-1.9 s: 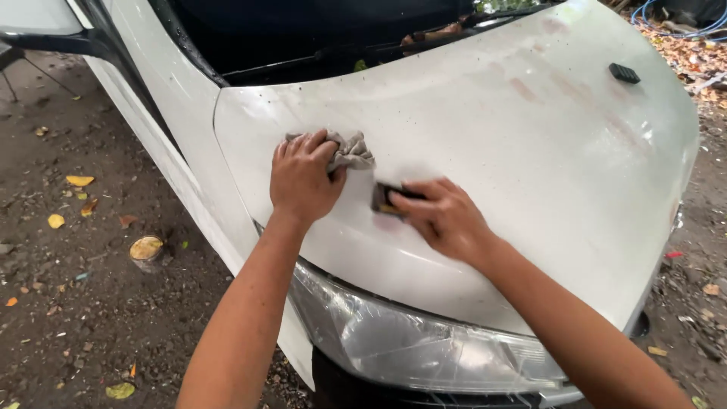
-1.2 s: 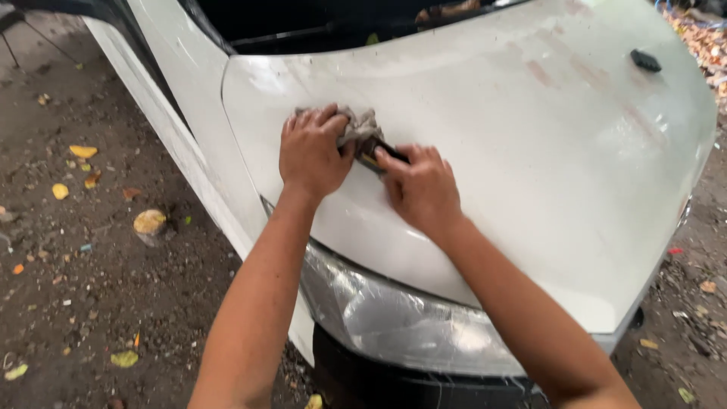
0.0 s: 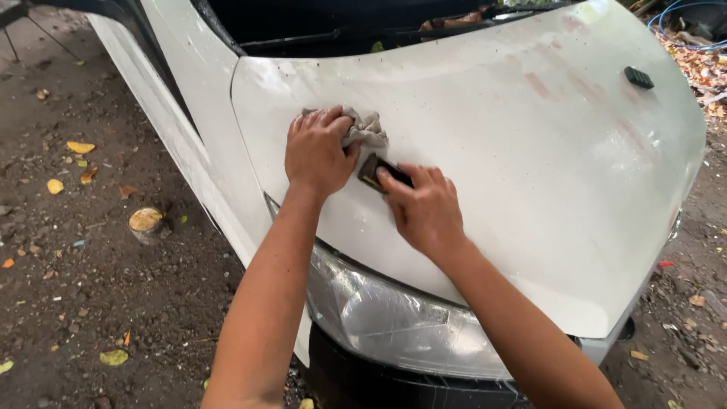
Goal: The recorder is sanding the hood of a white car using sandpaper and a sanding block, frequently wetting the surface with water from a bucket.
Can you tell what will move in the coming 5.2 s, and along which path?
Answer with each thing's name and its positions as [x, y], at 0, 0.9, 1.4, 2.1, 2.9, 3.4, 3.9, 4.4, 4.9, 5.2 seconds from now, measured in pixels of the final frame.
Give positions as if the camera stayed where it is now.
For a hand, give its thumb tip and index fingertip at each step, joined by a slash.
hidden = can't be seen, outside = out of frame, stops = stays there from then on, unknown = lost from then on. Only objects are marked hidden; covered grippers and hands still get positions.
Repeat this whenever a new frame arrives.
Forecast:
black sanding block: [387, 177] [396, 196] [419, 205] [410, 182] [413, 181] [401, 206] [401, 189] [390, 158] [378, 182] [370, 181]
gray rag: [352, 128] [348, 131] [351, 128] [353, 122] [353, 125] [349, 126] [351, 131] [344, 121] [326, 128] [325, 131]
left hand: [354, 144]/[348, 125] [352, 145]/[347, 125] [355, 148]/[350, 129] [354, 139]/[348, 120] [355, 141]/[349, 123] [354, 141]/[348, 124] [353, 141]/[347, 124] [348, 141]/[340, 121] [326, 144]/[314, 121] [325, 145]/[311, 123]
right hand: [390, 198]/[381, 173] [400, 212]/[390, 187] [425, 221]/[411, 198] [413, 202]/[402, 178] [415, 205]/[408, 177] [402, 227]/[392, 199] [400, 217]/[389, 190] [396, 187]/[384, 159] [390, 202]/[370, 181] [389, 209]/[369, 193]

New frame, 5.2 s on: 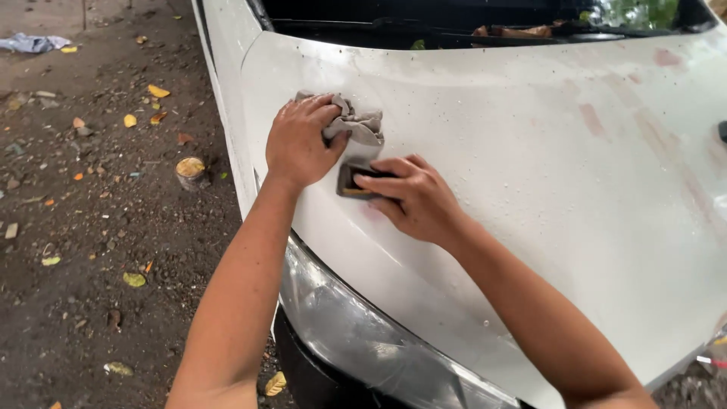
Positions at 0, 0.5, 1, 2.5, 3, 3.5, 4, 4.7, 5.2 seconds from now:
black sanding block: [368, 183] [376, 173] [375, 203] [374, 166] [385, 207] [490, 258] [509, 247] [364, 217] [359, 278]
gray rag: [346, 123] [350, 124] [349, 119] [340, 119] [344, 127] [379, 116] [379, 116] [379, 116] [357, 122]
left hand: [344, 136]/[338, 112] [345, 136]/[339, 111] [347, 137]/[341, 111] [344, 137]/[338, 110] [353, 150]/[321, 99] [430, 214]/[395, 158] [458, 254]/[441, 196] [384, 204]/[376, 202] [357, 309]/[364, 245]
right hand: [378, 214]/[362, 193] [382, 196]/[369, 170] [380, 224]/[370, 201] [375, 188]/[370, 161] [393, 222]/[381, 199] [483, 282]/[479, 249] [499, 268]/[504, 236] [395, 246]/[407, 179] [338, 141]/[357, 106]

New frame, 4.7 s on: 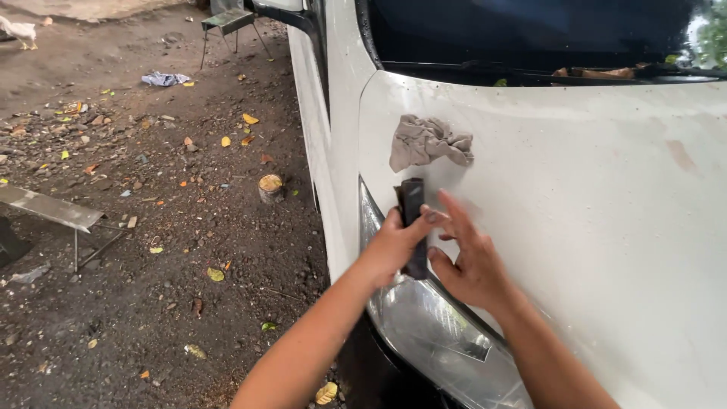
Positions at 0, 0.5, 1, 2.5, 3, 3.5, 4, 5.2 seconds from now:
black sanding block: [413, 225] [407, 277] [452, 194] [463, 191] [466, 203] [469, 180] [461, 207] [496, 191]
gray rag: [429, 142] [410, 146] [479, 153] [553, 230] [551, 230] [554, 230] [556, 224] [574, 241]
left hand: [431, 213]/[425, 214] [404, 305]/[412, 250] [466, 203]/[476, 195] [470, 205]/[494, 188] [477, 208]/[500, 196] [482, 194]/[497, 177] [466, 216]/[493, 197] [517, 196]/[513, 197]
right hand: [440, 249]/[452, 191] [393, 163]/[411, 134] [467, 164]/[482, 145] [548, 228]/[567, 220] [545, 229]/[568, 222] [547, 229]/[570, 222] [545, 223]/[570, 216] [544, 255]/[563, 242]

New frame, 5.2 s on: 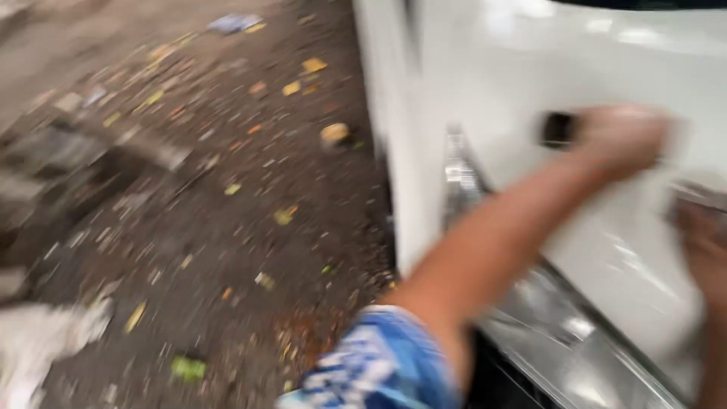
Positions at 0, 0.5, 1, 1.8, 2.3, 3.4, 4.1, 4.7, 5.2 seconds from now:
black sanding block: [596, 132] hidden hidden [526, 154] [512, 92] [501, 144] [501, 150] [503, 153] [587, 360]
gray rag: [700, 200] hidden hidden [641, 165] [636, 167] [633, 171] [637, 168] [622, 203] outside

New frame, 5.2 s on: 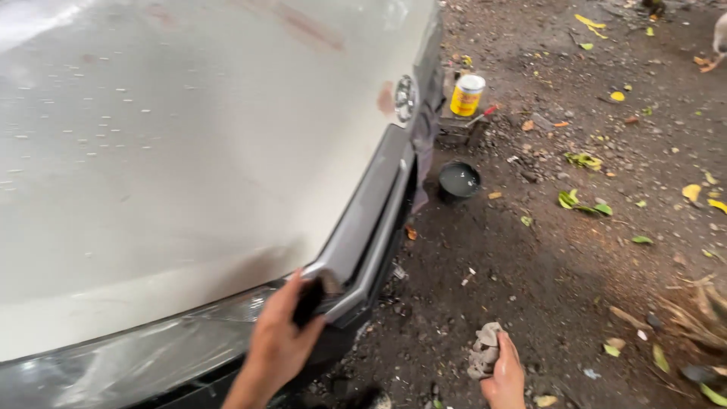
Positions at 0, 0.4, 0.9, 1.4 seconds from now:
black sanding block: [307, 300] [458, 299] [521, 241] [494, 174]
gray rag: [486, 350] [540, 316] [512, 218] [470, 182]
left hand: [317, 320]/[297, 270] [459, 293]/[455, 272] [520, 221]/[521, 215] [497, 169]/[482, 164]
right hand: [503, 332]/[494, 328] [561, 322]/[553, 297] [548, 229]/[528, 222] [490, 190]/[487, 185]

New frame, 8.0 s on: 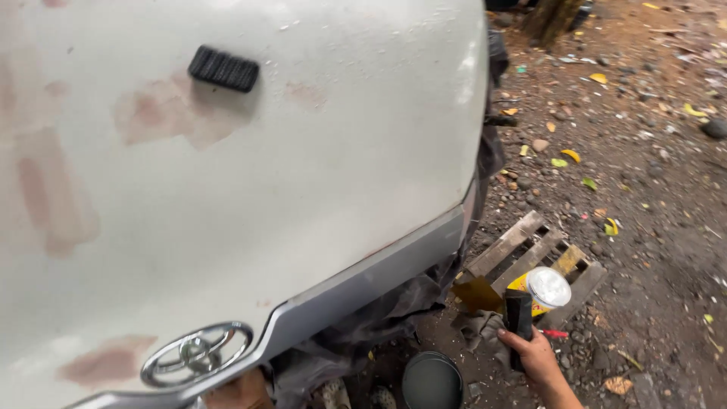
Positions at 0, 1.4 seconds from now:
black sanding block: [518, 327] outside
gray rag: [486, 335] outside
yellow sandpaper sheet: [477, 294] outside
right hand: [502, 332]/[505, 327] outside

